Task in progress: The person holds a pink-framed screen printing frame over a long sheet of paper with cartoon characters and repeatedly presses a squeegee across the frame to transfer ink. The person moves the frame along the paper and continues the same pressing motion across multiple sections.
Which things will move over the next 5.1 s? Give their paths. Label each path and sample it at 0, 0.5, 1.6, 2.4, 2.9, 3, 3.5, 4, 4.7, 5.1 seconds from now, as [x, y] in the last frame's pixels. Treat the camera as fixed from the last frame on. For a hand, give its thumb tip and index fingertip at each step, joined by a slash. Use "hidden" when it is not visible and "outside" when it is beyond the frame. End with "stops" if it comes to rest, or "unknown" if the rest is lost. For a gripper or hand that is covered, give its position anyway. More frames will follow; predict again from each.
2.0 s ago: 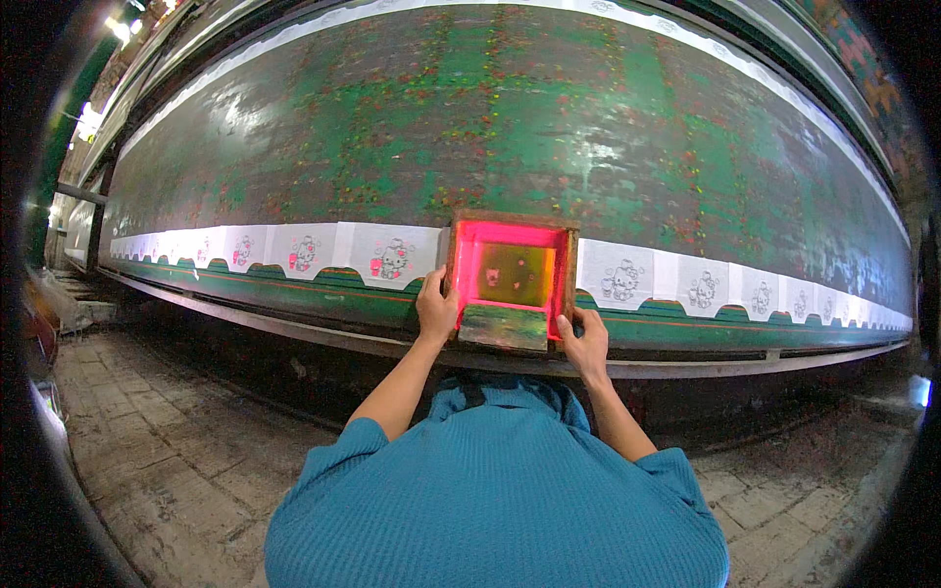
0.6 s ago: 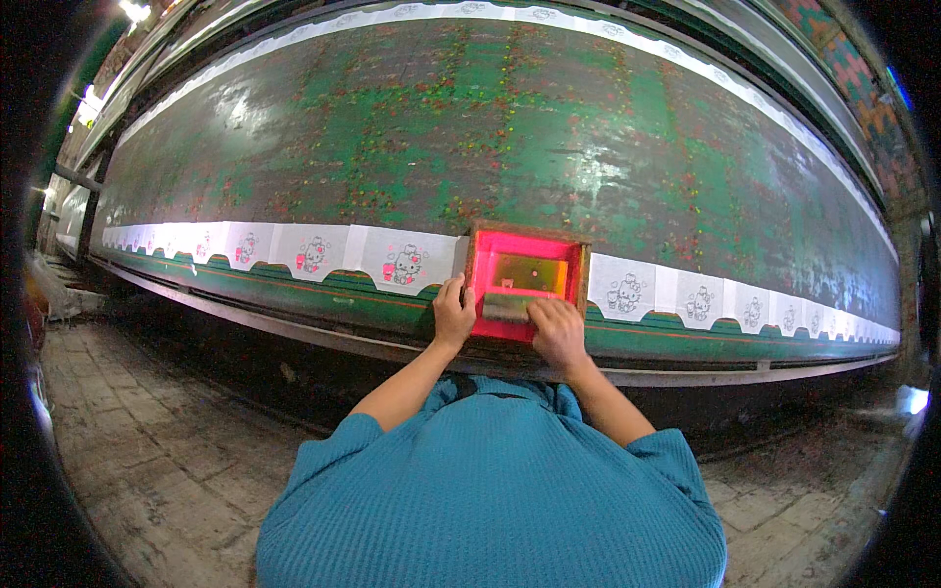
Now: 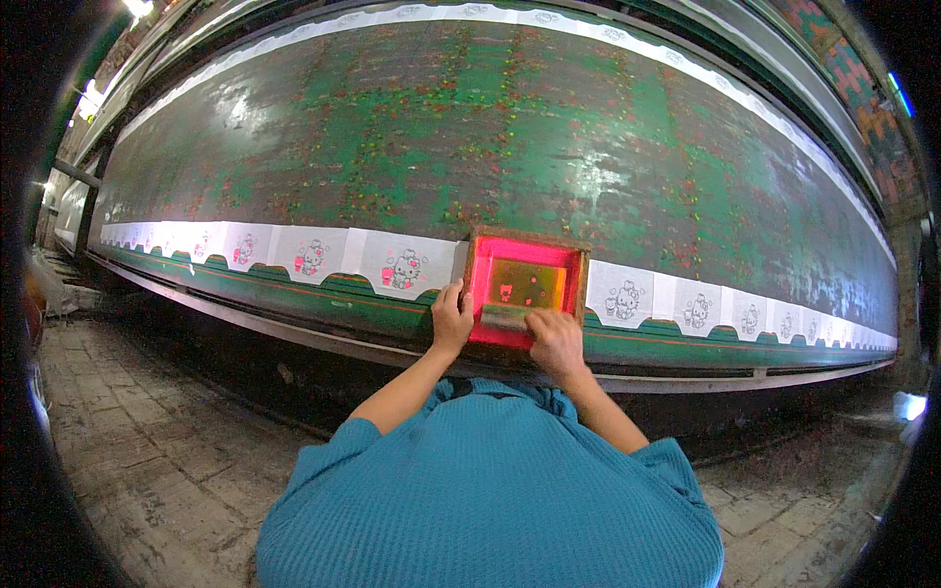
wooden screen printing frame with pink interior: [525, 293] [521, 297] [610, 310] stops
ink-stained squeegee: [513, 318] [517, 340] [608, 352] [615, 352] stops
left hand: [468, 295]/[460, 281] [470, 301]/[458, 282] [556, 317]/[550, 295] stops
right hand: [537, 332]/[531, 318] [572, 329]/[587, 318] [650, 339]/[653, 335] [615, 307]/[643, 269] [600, 298]/[623, 252] [605, 294]/[633, 250] [597, 299]/[623, 253] [601, 300]/[625, 257] [659, 308]/[663, 306] [655, 335]/[657, 334]

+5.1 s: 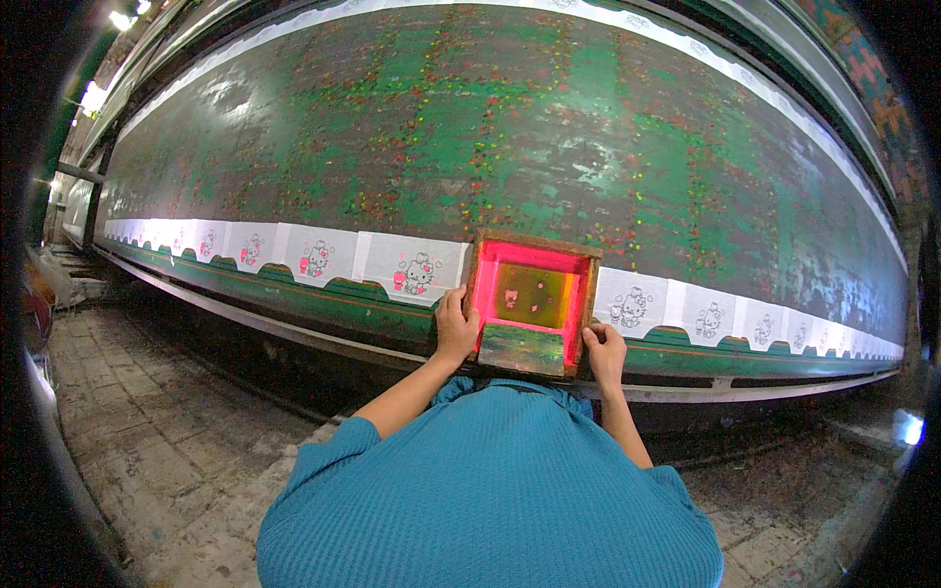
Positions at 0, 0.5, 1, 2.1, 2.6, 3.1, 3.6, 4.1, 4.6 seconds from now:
wooden screen printing frame with pink interior: [531, 301] [530, 301] [531, 299] [533, 298] [533, 300] [533, 301] [529, 301] [613, 309] [619, 314]
ink-stained squeegee: [520, 348] [520, 348] [519, 346] [525, 329] [526, 320] [529, 295] [518, 344] [601, 354] [607, 355]
left hand: [472, 309]/[463, 288] [472, 306]/[464, 285] [472, 304]/[464, 285] [470, 296]/[466, 282] [471, 296]/[467, 284] [471, 296]/[468, 284] [473, 301]/[465, 282] [557, 315]/[552, 293] [564, 319]/[560, 296]
right hand: [587, 331]/[592, 330] [584, 340]/[592, 329] [539, 368]/[531, 348] [550, 332]/[532, 320] [550, 333]/[541, 318] [551, 312]/[545, 299] [577, 331]/[594, 323] [654, 341]/[662, 334] [658, 347]/[666, 333]

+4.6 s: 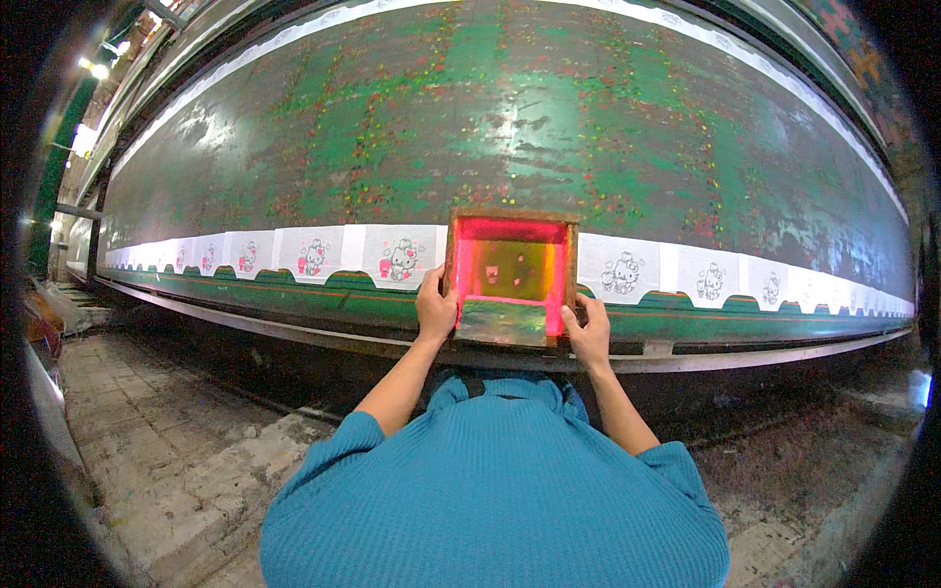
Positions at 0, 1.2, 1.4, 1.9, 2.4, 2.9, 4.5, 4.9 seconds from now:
wooden screen printing frame with pink interior: [510, 276] [518, 268] [519, 268] [515, 276] [517, 275] [536, 273] [615, 285] [617, 282]
ink-stained squeegee: [503, 322] [501, 311] [509, 325] [511, 235] [508, 322] [533, 321] [617, 321] [618, 251]
left hand: [453, 287]/[446, 265] [459, 286]/[451, 265] [459, 286]/[452, 266] [455, 277]/[451, 266] [456, 279]/[451, 265] [477, 285]/[470, 261] [558, 296]/[553, 279] [562, 292]/[557, 274]
right hand: [561, 309]/[574, 294] [524, 329]/[515, 311] [535, 336]/[523, 321] [539, 243]/[528, 230] [520, 344]/[520, 325] [591, 307]/[600, 304] [637, 340]/[634, 324] [640, 262]/[632, 246]

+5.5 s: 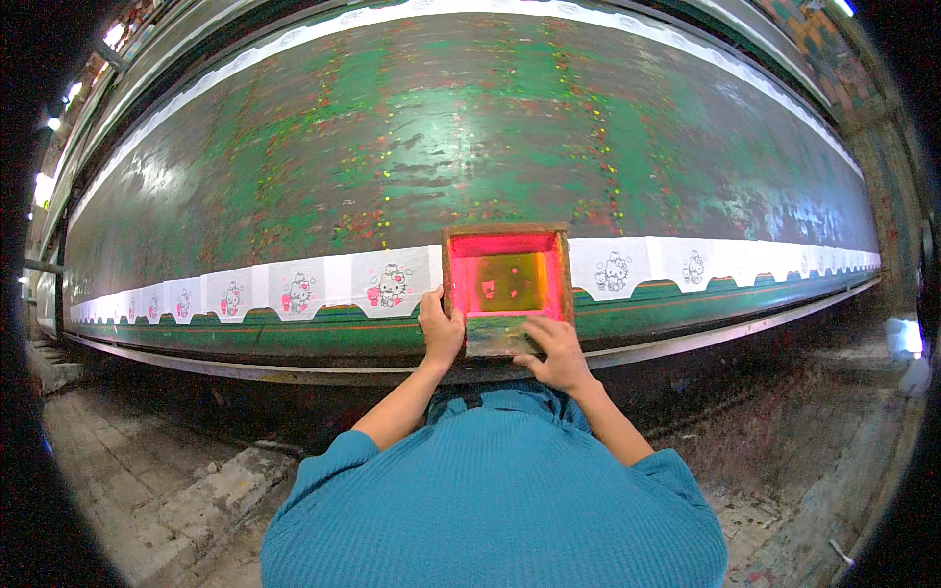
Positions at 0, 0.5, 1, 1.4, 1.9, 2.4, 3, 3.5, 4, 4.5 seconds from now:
wooden screen printing frame with pink interior: [507, 288] [532, 286] [608, 279] [605, 280] [602, 257] [610, 215] [604, 279] stops
ink-stained squeegee: [504, 337] [530, 333] [605, 326] [600, 324] [600, 304] [610, 265] [603, 328] [601, 329] [598, 328] [599, 317]
left hand: [453, 308]/[442, 288] [476, 308]/[466, 286] [556, 302]/[549, 279] [553, 301]/[544, 277] [546, 276]/[538, 255] [552, 238]/[546, 215] [557, 303]/[549, 281] stops
right hand: [529, 350]/[533, 327] [581, 309]/[590, 301] [648, 305]/[655, 293] [644, 313]/[651, 292] [649, 286]/[651, 271] [656, 242]/[661, 230] [644, 305]/[649, 296] [647, 306]/[651, 297] [627, 343]/[621, 325] [632, 320]/[626, 307]

